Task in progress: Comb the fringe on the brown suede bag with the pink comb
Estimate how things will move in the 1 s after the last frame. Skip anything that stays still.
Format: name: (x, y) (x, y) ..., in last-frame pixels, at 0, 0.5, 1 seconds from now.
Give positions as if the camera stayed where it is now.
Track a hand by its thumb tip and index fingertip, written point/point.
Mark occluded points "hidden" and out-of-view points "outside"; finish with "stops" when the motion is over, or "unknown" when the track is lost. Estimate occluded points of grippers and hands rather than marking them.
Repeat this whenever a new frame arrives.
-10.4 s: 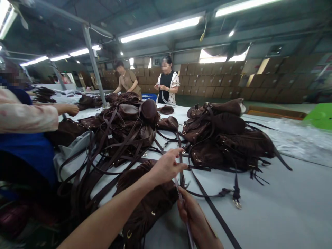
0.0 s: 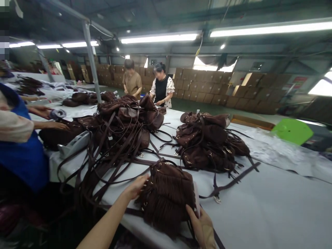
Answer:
pink comb: (197, 201) (206, 202) (181, 191)
left hand: (150, 174)/(153, 183) (142, 198)/(142, 205) (162, 193)/(157, 180)
right hand: (188, 204)/(188, 204) (204, 207)/(207, 204) (187, 199)/(184, 187)

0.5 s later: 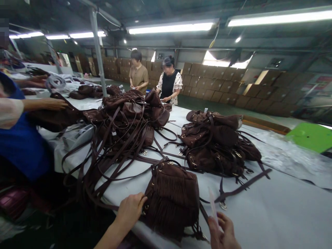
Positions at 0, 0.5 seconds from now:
pink comb: (214, 210) (186, 194)
left hand: (145, 197)/(144, 204) (165, 194)/(160, 179)
right hand: (212, 216)/(215, 211) (193, 204)/(190, 191)

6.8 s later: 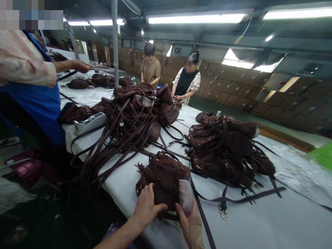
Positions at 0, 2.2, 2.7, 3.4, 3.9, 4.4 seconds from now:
pink comb: (186, 199) hidden (171, 182) (173, 205) (185, 208) (179, 205)
brown suede fringed bag: (163, 184) (159, 182) (158, 190) (162, 187) (165, 190) (163, 190)
left hand: (164, 204)/(153, 184) (154, 195)/(161, 199) (158, 184)/(161, 159) (167, 186)/(167, 182) (169, 195)/(175, 182) (182, 195)/(181, 190)
right hand: (179, 200)/(187, 195) (158, 206)/(151, 196) (175, 188)/(168, 185) (177, 210)/(174, 198) (190, 216)/(187, 202) (181, 207)/(180, 198)

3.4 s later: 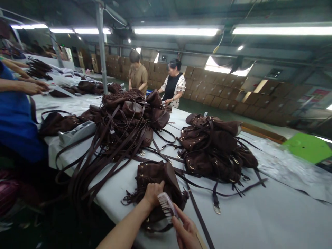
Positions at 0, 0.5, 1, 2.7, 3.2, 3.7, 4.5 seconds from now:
pink comb: (169, 209) (180, 211) (174, 208) (157, 201) (161, 246) (193, 208) (174, 213)
left hand: (163, 190)/(162, 187) (165, 200)/(169, 185) (177, 198)/(176, 192) unknown
right hand: (173, 213)/(170, 202) (186, 218)/(182, 204) (176, 210)/(176, 201) (161, 208)/(154, 194) outside/(161, 230) (191, 202)/(187, 201) (179, 218)/(173, 220)

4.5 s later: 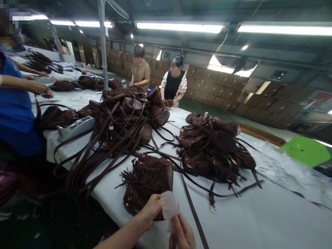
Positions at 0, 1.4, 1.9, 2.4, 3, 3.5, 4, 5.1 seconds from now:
pink comb: (170, 210) (168, 210) (177, 206) (184, 203) (152, 192) (171, 199) (224, 222) hidden
brown suede fringed bag: hidden hidden (147, 177) (143, 174) (139, 186) (142, 195) (143, 197) (158, 215)
right hand: (174, 214)/(169, 216) (170, 208)/(164, 211) unknown

